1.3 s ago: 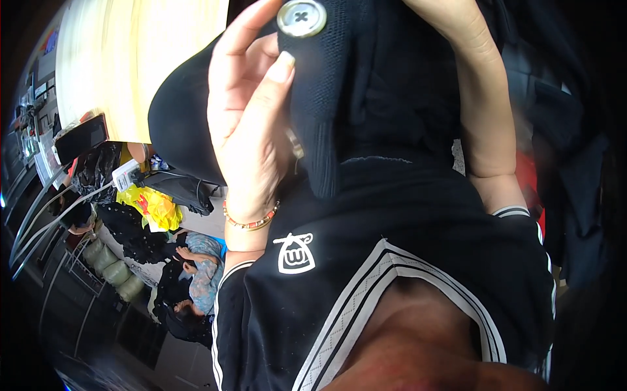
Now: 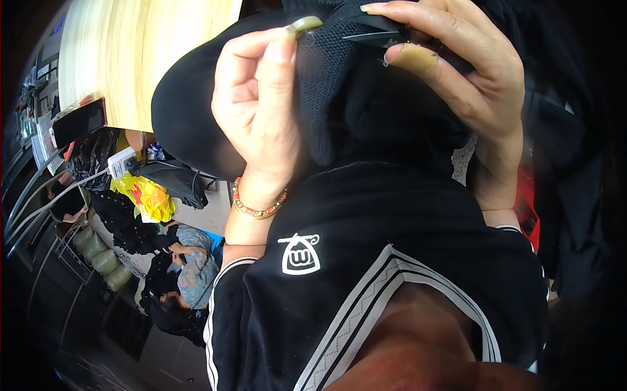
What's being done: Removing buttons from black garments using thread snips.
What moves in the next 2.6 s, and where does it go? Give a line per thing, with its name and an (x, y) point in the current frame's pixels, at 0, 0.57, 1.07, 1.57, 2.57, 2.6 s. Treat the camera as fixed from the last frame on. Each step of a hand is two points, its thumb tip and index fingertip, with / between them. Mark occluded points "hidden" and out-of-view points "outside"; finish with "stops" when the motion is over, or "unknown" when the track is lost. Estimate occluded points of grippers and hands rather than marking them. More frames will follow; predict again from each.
black knit garment: (358, 93) (355, 96) (357, 96) (364, 98) (372, 67) (372, 66)
black thread snips: (390, 38) (373, 33) (365, 34) (364, 30) hidden hidden
round pearly button: (306, 24) (314, 29) (322, 30) (330, 28) hidden hidden
left hand: (280, 45)/(285, 26) (293, 49)/(292, 32) (300, 47)/(300, 32) (311, 46)/(312, 35) (324, 87)/(289, 5) (318, 83)/(282, 5)
right hand: (379, 56)/(374, 8) (371, 56)/(360, 8) (370, 55)/(361, 8) (383, 51)/(362, 17) outside outside

